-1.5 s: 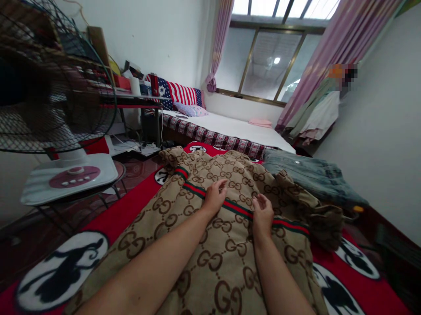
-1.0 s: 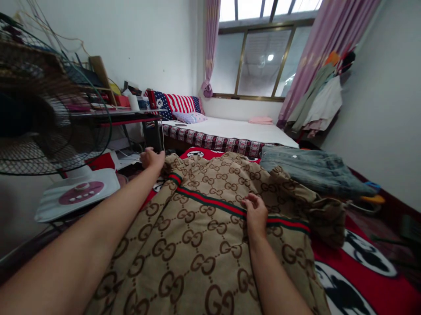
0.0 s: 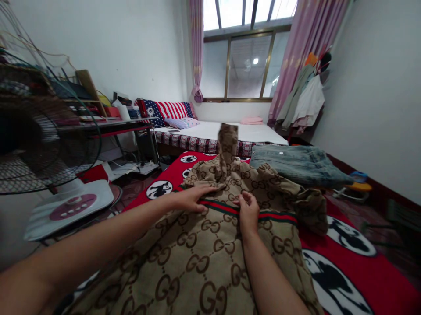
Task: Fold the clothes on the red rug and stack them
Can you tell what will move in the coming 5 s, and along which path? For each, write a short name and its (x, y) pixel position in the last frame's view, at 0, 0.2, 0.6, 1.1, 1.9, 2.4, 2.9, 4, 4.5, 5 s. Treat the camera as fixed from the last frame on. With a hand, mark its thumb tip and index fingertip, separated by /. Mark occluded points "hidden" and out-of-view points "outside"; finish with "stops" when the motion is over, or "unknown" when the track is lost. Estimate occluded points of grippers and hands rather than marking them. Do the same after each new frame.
tan patterned jacket with red-green stripe: (214, 226) (214, 229) (201, 236) (204, 240) (226, 223) (225, 214) (225, 212) hidden (228, 224) (198, 218)
left hand: (207, 210)/(218, 191) (199, 220)/(206, 205) (136, 251)/(161, 219) (141, 246)/(146, 241) (210, 199)/(206, 186) (212, 201)/(207, 188) (214, 202)/(209, 189) (214, 204)/(216, 193) (202, 190)/(203, 183) unknown
right hand: (240, 195)/(242, 193) (239, 195)/(242, 193) (224, 205)/(222, 186) (219, 178)/(226, 163) (233, 184)/(231, 190) (214, 169)/(220, 160) (217, 168)/(217, 164) unknown

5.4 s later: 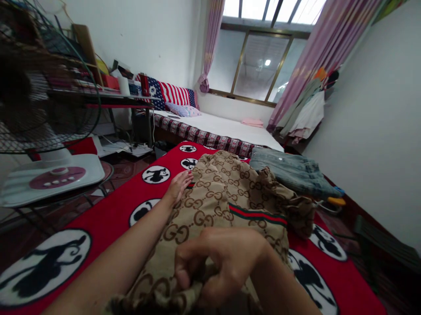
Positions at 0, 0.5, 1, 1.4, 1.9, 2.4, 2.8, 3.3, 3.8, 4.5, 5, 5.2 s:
tan patterned jacket with red-green stripe: (220, 214) (214, 217) (214, 217) (213, 216) (214, 207) (209, 208) (211, 225) (214, 229) (217, 234) (224, 230) (215, 228) (212, 234)
left hand: (188, 172)/(190, 173) (195, 178)/(196, 176) (205, 185)/(188, 172) (204, 181)/(201, 170) (205, 167)/(203, 158) (202, 175)/(194, 163) (145, 227)/(151, 221) outside (139, 287)/(138, 282) (174, 249)/(179, 220) (163, 226)/(169, 210) (157, 267)/(172, 233)
right hand: outside/(187, 294) (215, 197)/(218, 185) (212, 198)/(220, 183) (214, 191)/(212, 180) (214, 173)/(213, 165) (213, 184)/(214, 173) (241, 261)/(229, 253) unknown

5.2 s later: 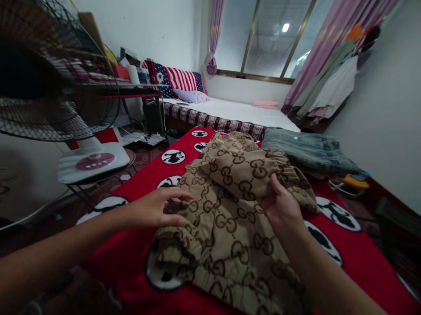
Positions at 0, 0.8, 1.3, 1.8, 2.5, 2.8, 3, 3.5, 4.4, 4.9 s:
tan patterned jacket with red-green stripe: (227, 203) (226, 194) (236, 195) (236, 196) (237, 190) (235, 188) (237, 187) (235, 191) (233, 194) (231, 197)
left hand: (185, 222)/(193, 200) (150, 227)/(150, 233) (233, 176)/(233, 164) (226, 178)/(227, 169) (226, 179)/(227, 169) (225, 180)/(227, 167) (226, 181)/(229, 168) (226, 181)/(229, 169) (227, 178)/(235, 174) (225, 174)/(228, 169)
right hand: (268, 175)/(265, 168) (210, 273)/(188, 245) (229, 231)/(224, 218) (289, 182)/(290, 178) (271, 147)/(268, 141) (260, 138)/(258, 137) (263, 137)/(260, 138) (232, 157)/(234, 152) unknown

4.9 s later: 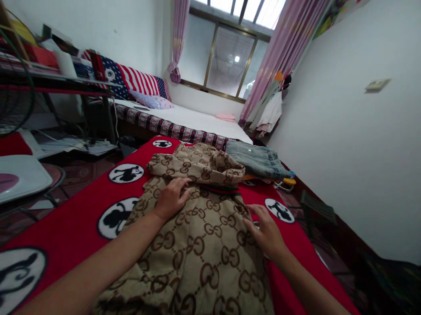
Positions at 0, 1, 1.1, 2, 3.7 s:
tan patterned jacket with red-green stripe: (197, 214) (198, 215) (197, 211) (179, 215) (178, 192)
left hand: (191, 189)/(194, 183) (196, 187)/(206, 167) (198, 167)/(202, 164) (204, 201)/(207, 188) (204, 207)/(208, 191)
right hand: (245, 217)/(243, 207) (248, 267)/(250, 231) (251, 265)/(253, 228) (153, 302)/(163, 285) (212, 162)/(214, 157)

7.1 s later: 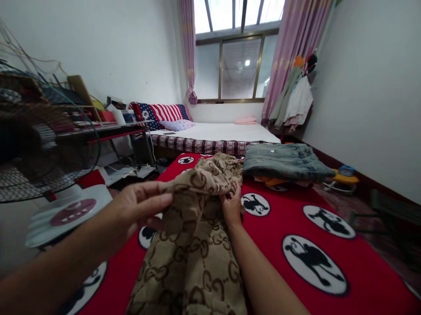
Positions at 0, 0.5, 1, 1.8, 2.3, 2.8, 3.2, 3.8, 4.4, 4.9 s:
tan patterned jacket with red-green stripe: (201, 214) (202, 219) (206, 216) (205, 219) (204, 220) (208, 220) (207, 210) (207, 205) (208, 208) (202, 228)
left hand: (174, 197)/(181, 192) (165, 266)/(168, 259) (206, 279)/(185, 280) (195, 253)/(187, 248) unknown
right hand: (220, 192)/(233, 180) (239, 184)/(235, 181) (241, 183)/(236, 184) (221, 191)/(225, 180) (239, 183)/(242, 176) (232, 184)/(231, 181) (242, 183)/(240, 180) (222, 176)/(220, 172) (223, 181)/(218, 172) (241, 246)/(217, 233)

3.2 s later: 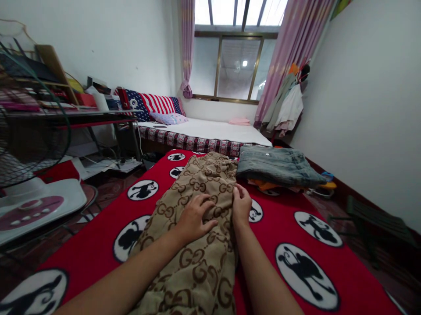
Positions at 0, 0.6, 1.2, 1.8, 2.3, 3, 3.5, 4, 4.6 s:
tan patterned jacket with red-green stripe: (197, 214) (197, 207) (198, 211) (191, 236) (185, 232) (209, 163) (209, 172) (207, 185) (227, 235)
left hand: (216, 222)/(215, 206) (216, 230)/(219, 207) (215, 230)/(216, 198) (200, 225)/(207, 211) (119, 259)/(149, 241) (205, 158)/(202, 150) (199, 169)/(184, 164) (193, 187)/(183, 183) (206, 239)/(194, 228)
right hand: (237, 187)/(235, 183) (215, 177)/(213, 173) (216, 182)/(211, 172) (233, 257)/(208, 243) (217, 269)/(202, 241) (223, 161)/(231, 153) (220, 173)/(232, 171) (220, 189)/(229, 187) (254, 239)/(262, 226)

